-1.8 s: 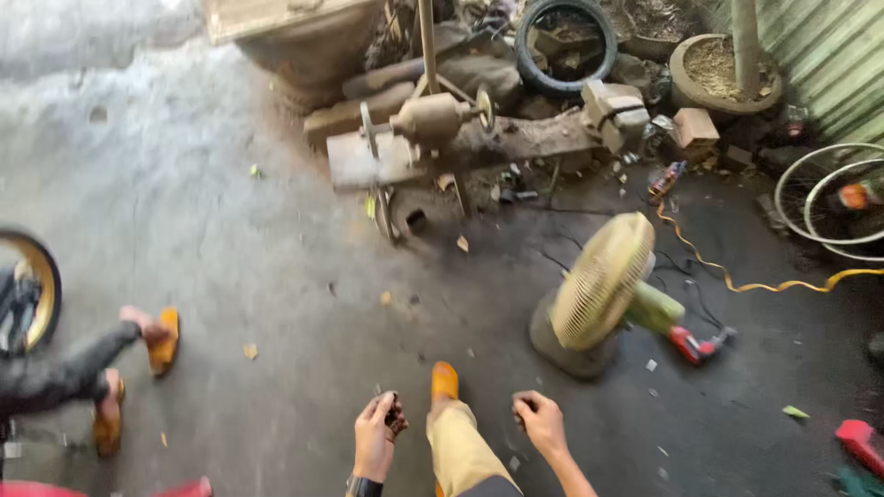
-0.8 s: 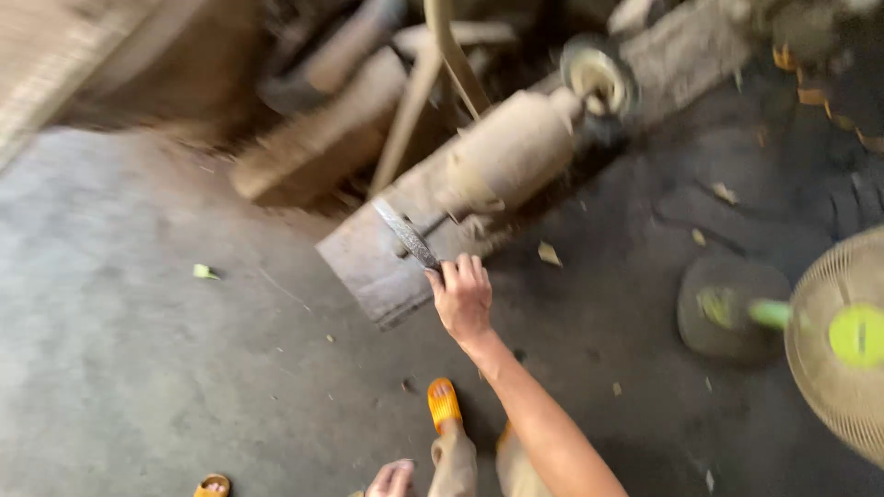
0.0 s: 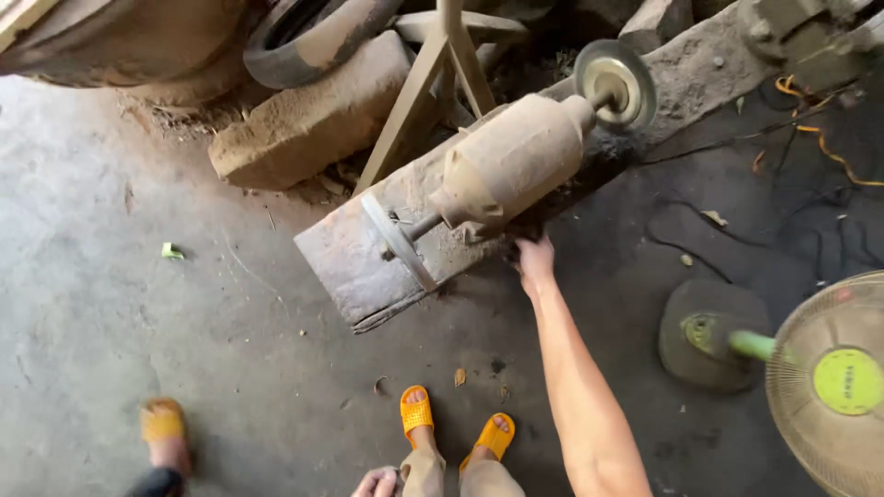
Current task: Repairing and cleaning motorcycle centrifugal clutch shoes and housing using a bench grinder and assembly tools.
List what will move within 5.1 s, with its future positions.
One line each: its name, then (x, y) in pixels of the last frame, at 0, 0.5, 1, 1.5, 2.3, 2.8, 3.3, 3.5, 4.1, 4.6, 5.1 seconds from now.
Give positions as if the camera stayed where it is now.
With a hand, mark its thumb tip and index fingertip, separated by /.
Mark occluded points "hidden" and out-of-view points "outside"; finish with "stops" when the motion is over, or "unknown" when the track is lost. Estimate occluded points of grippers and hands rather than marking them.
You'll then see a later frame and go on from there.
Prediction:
small dark clutch parts: (396, 479) (470, 425) (457, 357) (445, 321) (432, 361) (366, 396) (413, 368) (448, 354) (447, 337) (441, 316) (445, 299)
left hand: (390, 465)/(393, 463) (468, 414)/(474, 409) (452, 340)/(458, 338) (435, 313)/(442, 309) (424, 346)/(433, 349) (360, 383)/(371, 386) (403, 359)/(412, 352) (442, 351)/(454, 353) (439, 333)/(449, 330) (434, 311)/(441, 308) (440, 294)/(446, 294)
right hand: (512, 227)/(525, 206) (498, 386)/(489, 373) (464, 340)/(461, 335) (451, 311)/(446, 304) (465, 341)/(462, 337) (425, 282)/(439, 279) (432, 345)/(434, 335) (449, 351)/(451, 341) (453, 333)/(451, 328) (444, 311)/(444, 308) (442, 290)/(442, 287)

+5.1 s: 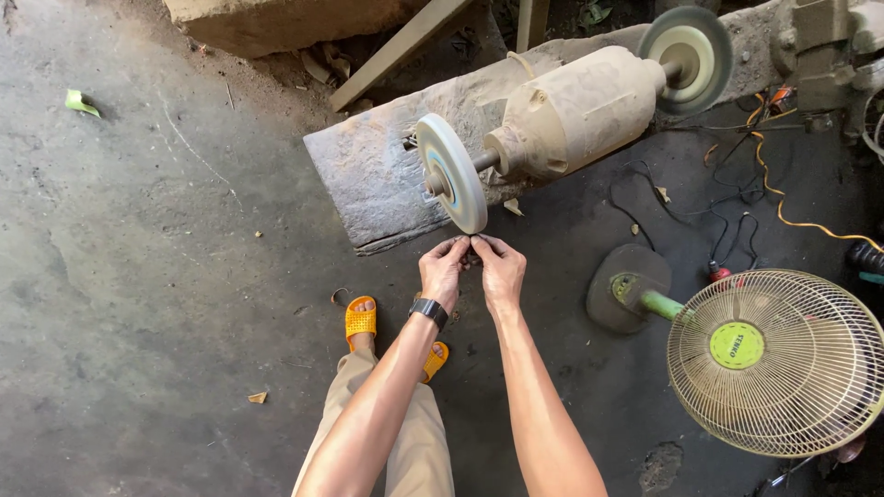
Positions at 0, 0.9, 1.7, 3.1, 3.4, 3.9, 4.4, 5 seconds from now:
left hand: (464, 239)/(467, 239) (468, 257)/(470, 253) (461, 250)/(466, 245) (462, 255)/(464, 249) (462, 257)/(467, 253) (464, 260)/(468, 254) (465, 246)/(469, 244) (465, 239)/(467, 239)
right hand: (477, 238)/(473, 234) (478, 262)/(480, 255) (477, 250)/(474, 246) (476, 254)/(470, 251) (485, 255)/(474, 255) (478, 259)/(476, 254) (478, 245)/(474, 241) (477, 238)/(473, 236)

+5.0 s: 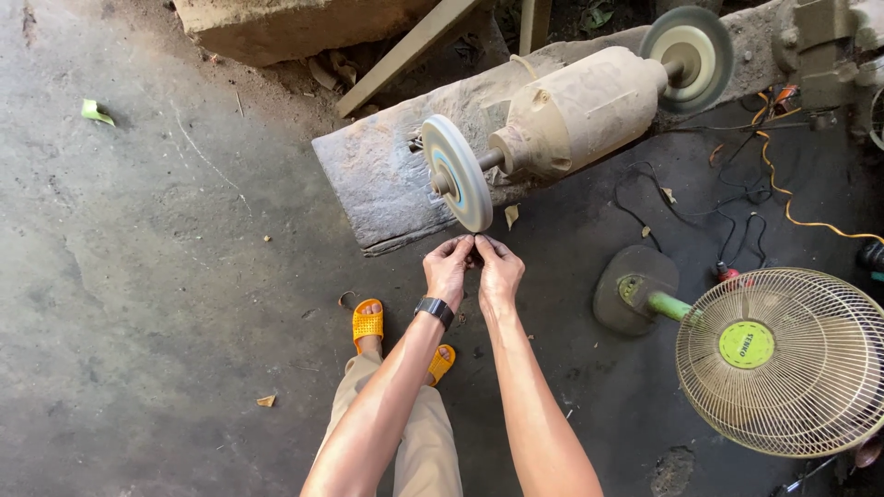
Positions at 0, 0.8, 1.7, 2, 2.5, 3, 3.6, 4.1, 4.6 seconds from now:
small dark clutch parts: (474, 244) (478, 246) (478, 248) (477, 242) (478, 250) (479, 241) (458, 289) (470, 294) (480, 275)
left hand: (469, 238)/(472, 238) (473, 243)/(475, 241) (473, 246)/(475, 243) (472, 240)/(476, 238) (473, 249)/(476, 244) (473, 239)/(476, 236) (436, 264)/(462, 268) (450, 269)/(478, 272) (473, 272)/(478, 269)
right hand: (481, 236)/(477, 235) (485, 241)/(483, 236) (485, 246)/(482, 243) (484, 237)/(481, 235) (486, 248)/(482, 245) (485, 236)/(484, 233) (473, 285)/(475, 282) (477, 295)/(478, 285) (489, 272)/(485, 267)

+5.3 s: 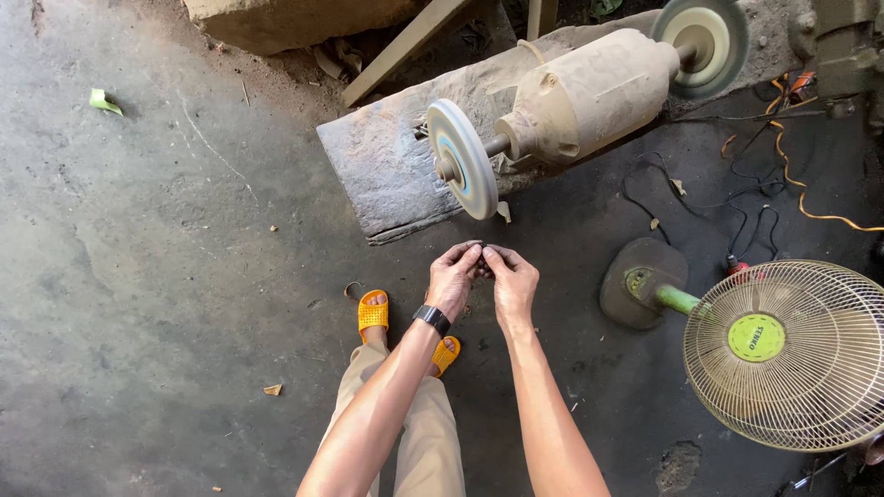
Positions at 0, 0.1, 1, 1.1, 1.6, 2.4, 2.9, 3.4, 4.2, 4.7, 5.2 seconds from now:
small dark clutch parts: (482, 251) (483, 249) (484, 230) (484, 231) (483, 233) (482, 247) (483, 240) (485, 230) stops
left hand: (476, 248)/(481, 244) (473, 246)/(478, 241) (478, 225)/(481, 224) (478, 226)/(481, 224) (474, 228)/(478, 227) (472, 239)/(478, 237) (477, 239)/(480, 234) (480, 227)/(484, 225) (477, 234)/(482, 229) (476, 234)/(479, 229) (478, 225)/(481, 224)
right hand: (489, 251)/(486, 246) (488, 250)/(486, 244) (490, 222)/(487, 222) (491, 222)/(487, 221) (491, 225)/(486, 223) (489, 246)/(486, 240) (490, 237)/(487, 234) (492, 222)/(490, 221) (496, 231)/(493, 229) (491, 234)/(487, 231) (489, 222)/(484, 224)

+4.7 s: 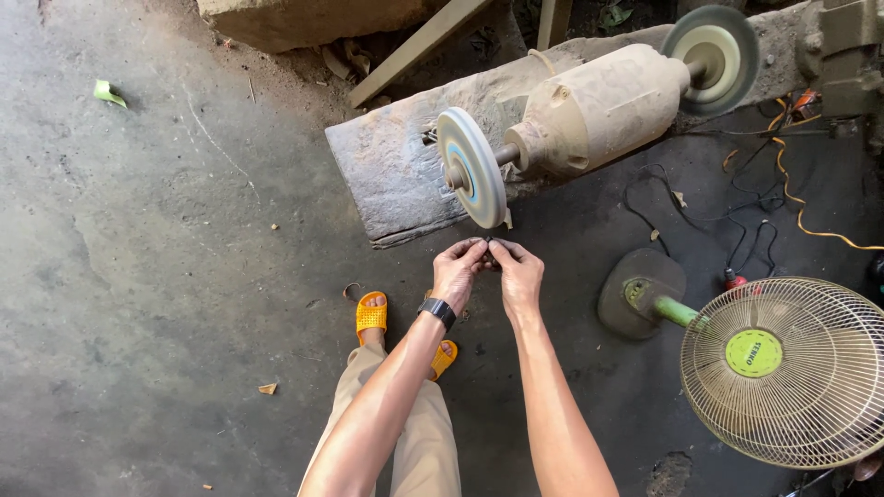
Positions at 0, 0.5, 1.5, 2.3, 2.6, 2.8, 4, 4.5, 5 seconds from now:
small dark clutch parts: (488, 247) (488, 241) (486, 241) (486, 249) (486, 242) (486, 242) (490, 241) (462, 292) (482, 312)
left hand: (480, 243)/(483, 238) (482, 234)/(485, 234) (482, 235)/(485, 234) (480, 247)/(482, 243) (482, 236)/(483, 234) (481, 236)/(482, 233) (485, 234)/(488, 233) (443, 265)/(477, 266) (453, 282)/(506, 288)
right hand: (495, 244)/(491, 241) (493, 232)/(489, 233) (493, 234)/(489, 231) (493, 244)/(488, 242) (495, 235)/(490, 233) (494, 235)/(491, 232) (497, 232)/(494, 230) (497, 284)/(497, 278) (484, 316)/(489, 307)

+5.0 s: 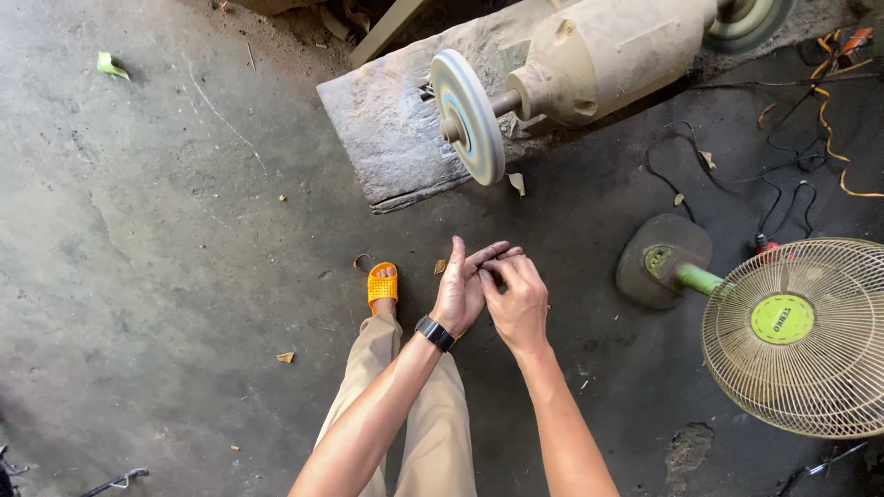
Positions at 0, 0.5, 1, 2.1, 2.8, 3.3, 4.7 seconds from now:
small dark clutch parts: (482, 268) (496, 251) (471, 254) (488, 220) (491, 206) (490, 197) (485, 211)
left hand: (451, 237)/(508, 245) (486, 250)/(494, 243) (440, 221)/(491, 226) (480, 213)/(487, 212) (485, 198)/(489, 199) (483, 191)/(488, 190) (475, 202)/(481, 201)
right hand: (483, 271)/(488, 262) (507, 252)/(502, 246) (483, 259)/(481, 244) (498, 217)/(493, 214) (499, 196)/(495, 196) (497, 187)/(494, 186) (493, 209)/(491, 204)

